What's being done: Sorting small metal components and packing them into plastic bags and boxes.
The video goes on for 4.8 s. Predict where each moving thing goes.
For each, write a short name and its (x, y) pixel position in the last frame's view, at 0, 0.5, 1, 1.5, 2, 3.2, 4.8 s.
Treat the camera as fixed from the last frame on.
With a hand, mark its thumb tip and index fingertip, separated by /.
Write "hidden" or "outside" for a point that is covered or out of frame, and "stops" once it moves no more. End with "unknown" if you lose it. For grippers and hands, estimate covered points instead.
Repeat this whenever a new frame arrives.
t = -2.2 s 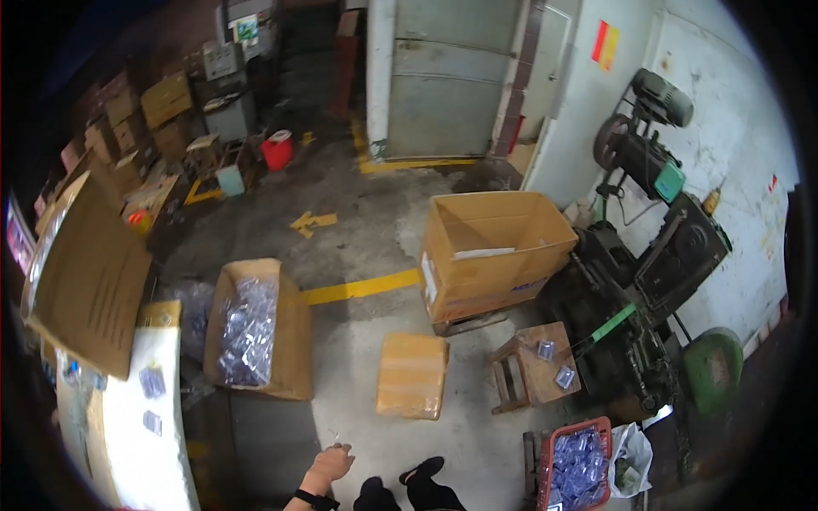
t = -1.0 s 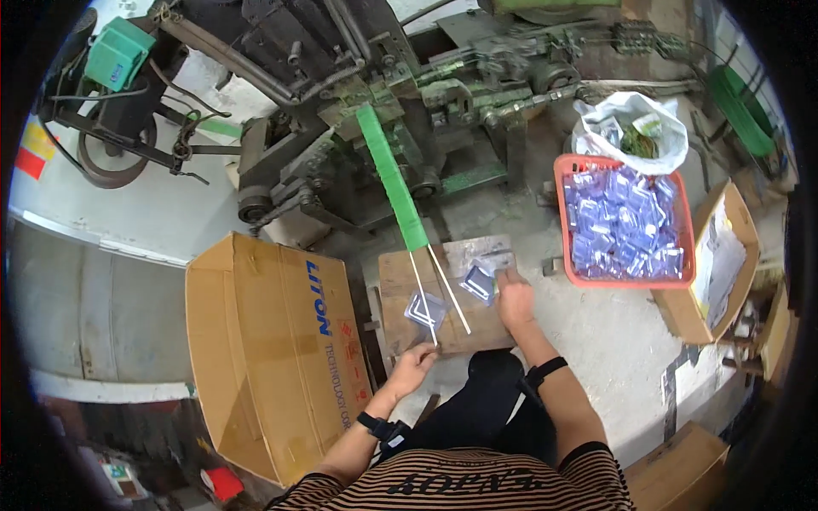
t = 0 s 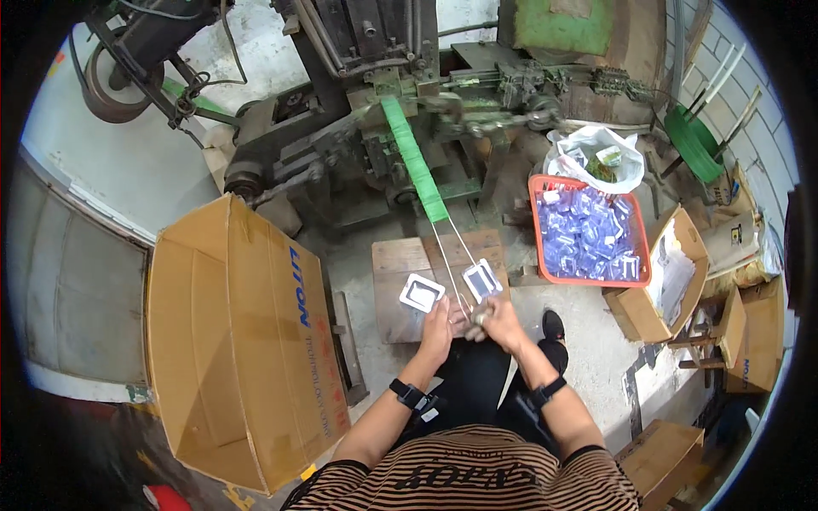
stack of green paper clips: hidden (436, 205) (459, 280) (456, 279) (460, 285) (217, 298) hidden
clear plastic blister box: (463, 319) (471, 318) (466, 300) (458, 289) (460, 294) (218, 300) hidden
left hand: (443, 299)/(458, 297) (440, 290)/(468, 290) (440, 276)/(467, 275) (436, 271)/(456, 266) (437, 267)/(457, 267) (208, 286)/(218, 287) (142, 183)/(159, 156)
right hand: (478, 313)/(477, 312) (462, 205)/(442, 186) (470, 259)/(460, 255) (468, 264)/(458, 254) (469, 266)/(460, 258) (530, 312)/(529, 311) (500, 281)/(502, 282)

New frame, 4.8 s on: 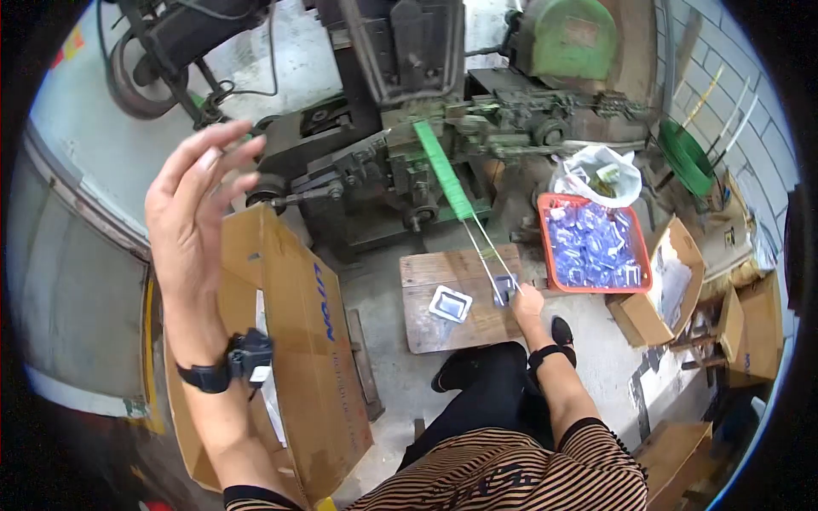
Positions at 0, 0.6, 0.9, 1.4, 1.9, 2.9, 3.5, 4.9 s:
stack of green paper clips: hidden hidden hidden hidden hidden (490, 272) (493, 295) (236, 325)
clear plastic blister box: (505, 290) (497, 297) (500, 302) (496, 295) (479, 323) (503, 306) (495, 302) (237, 325)
left hand: (204, 167)/(224, 143) (441, 327)/(447, 325) (452, 334)/(459, 332) (468, 325)/(471, 324) (452, 303)/(480, 307) (474, 293)/(502, 293) (472, 277)/(490, 277) (233, 313)/(240, 312)
right hand: (516, 292)/(517, 293) (512, 296)/(514, 290) (512, 301)/(513, 294) (506, 302)/(505, 296) (505, 233)/(485, 203) (485, 227)/(475, 221) (502, 281)/(495, 277) (516, 288)/(523, 272)

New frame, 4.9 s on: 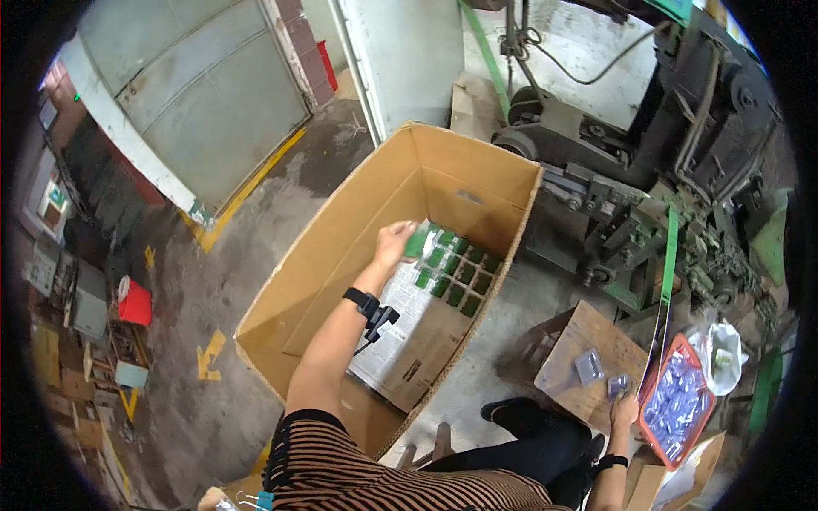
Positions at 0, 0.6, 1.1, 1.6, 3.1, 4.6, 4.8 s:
stack of green paper clips: (417, 241) (413, 278) (412, 269) stops
stack of green paper clips: hidden hidden hidden hidden (674, 294) (634, 388) (638, 418)
clear plastic blister box: (417, 243) (413, 278) (412, 269) stops
clear plastic blister box: (619, 386) (620, 400) (618, 399) (617, 399) (631, 334) (633, 390) (638, 418)
left hand: (414, 227)/(418, 230) (403, 280)/(405, 278) (405, 284)/(397, 281) (407, 282)/(402, 278) (629, 307)/(636, 317) (636, 366)/(639, 377) (642, 396)/(643, 407)
right hand: (620, 392)/(633, 384) (627, 409)/(627, 404) (628, 406)/(629, 401) (619, 407)/(626, 398) (673, 319)/(676, 302) (647, 391)/(650, 379) (647, 420)/(649, 409)

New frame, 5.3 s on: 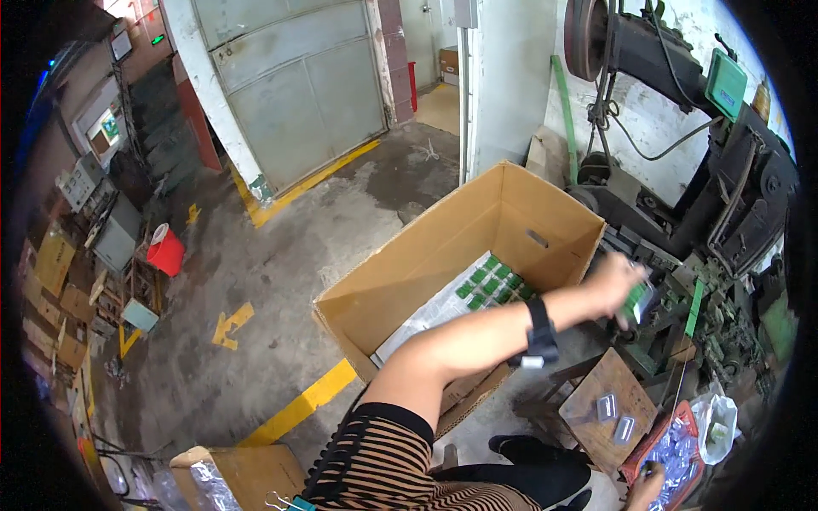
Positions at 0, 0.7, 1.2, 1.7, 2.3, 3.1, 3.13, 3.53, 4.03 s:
stack of green paper clips: (634, 301) (491, 357) (503, 355) hidden hidden hidden hidden hidden hidden
stack of green paper clips: hidden hidden hidden hidden hidden (690, 320) (690, 320) (674, 350) (661, 382)
clear plastic blister box: (636, 301) (491, 357) (503, 355) hidden hidden hidden hidden hidden hidden
clear plastic blister box: (624, 429) (624, 429) (624, 429) (629, 432) (630, 426) (608, 416) (604, 417) (618, 430) (638, 444)
left hand: (642, 270)/(635, 290) (486, 347)/(487, 347) (499, 343)/(497, 344) (611, 227)/(613, 230) (614, 395)/(617, 397) (604, 414)/(602, 414) (603, 413)/(600, 413) (607, 410)/(607, 429) (626, 422)/(628, 439)
right hand: (645, 467)/(651, 463) (625, 505)/(635, 499) (626, 492)/(633, 486) (620, 447)/(625, 443) (624, 435)/(627, 432) (670, 410)/(678, 389) (682, 399)/(693, 373) (688, 339)/(685, 332) (673, 377)/(671, 367)

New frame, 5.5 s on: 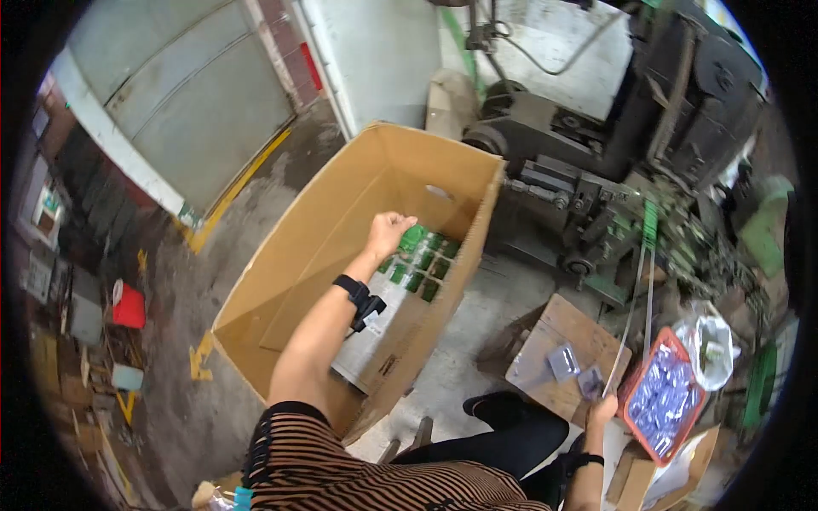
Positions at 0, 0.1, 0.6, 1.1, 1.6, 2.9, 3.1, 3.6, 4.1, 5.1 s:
stack of green paper clips: (412, 238) (385, 262) (420, 314) hidden hidden hidden hidden hidden hidden hidden
stack of green paper clips: hidden hidden hidden hidden (689, 240) (637, 257) (635, 260) (642, 340) (634, 397) (394, 246)
clear plastic blister box: (412, 239) (385, 261) (420, 314) hidden hidden hidden hidden hidden hidden hidden
clear plastic blister box: (591, 382) (587, 384) (596, 383) (585, 379) (683, 309) (523, 377) (525, 385) (591, 406) (599, 395) (395, 246)
left hand: (413, 219)/(403, 233) (385, 246)/(378, 259) (412, 307)/(413, 307) (392, 284)/(392, 278) (658, 254)/(655, 208) (511, 352)/(523, 368) (521, 359)/(533, 375) (595, 378)/(600, 394) (607, 364)/(615, 377) (391, 229)/(388, 238)
right hand: (601, 388)/(604, 387) (592, 390)/(598, 384) (608, 390)/(610, 382) (591, 385)/(593, 384) (681, 328)/(681, 330) (647, 241)/(644, 206) (639, 255)/(630, 245) (632, 331)/(627, 325) (620, 391)/(621, 382) (595, 393)/(602, 382)

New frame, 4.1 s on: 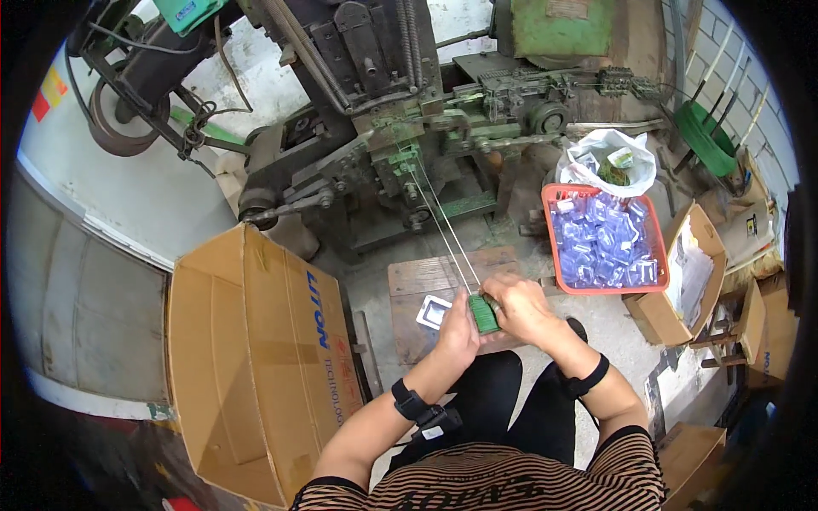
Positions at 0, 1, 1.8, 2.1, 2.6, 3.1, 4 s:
stack of green paper clips: (483, 313) (248, 330) (316, 354) hidden hidden hidden hidden
clear plastic blister box: (484, 319) (255, 327) (329, 350) hidden hidden hidden hidden
left hand: (465, 288)/(489, 291) (243, 318)/(248, 325) (316, 356)/(313, 349) (282, 351)/(286, 350) (152, 301)/(158, 287) (690, 293)/(669, 297) (715, 257)/(709, 266)
right hand: (499, 302)/(490, 294) (522, 299)/(521, 284) (532, 301)/(528, 282) (522, 303)/(521, 284) (625, 282)/(597, 263) (610, 455)/(608, 457) (680, 466)/(675, 467)

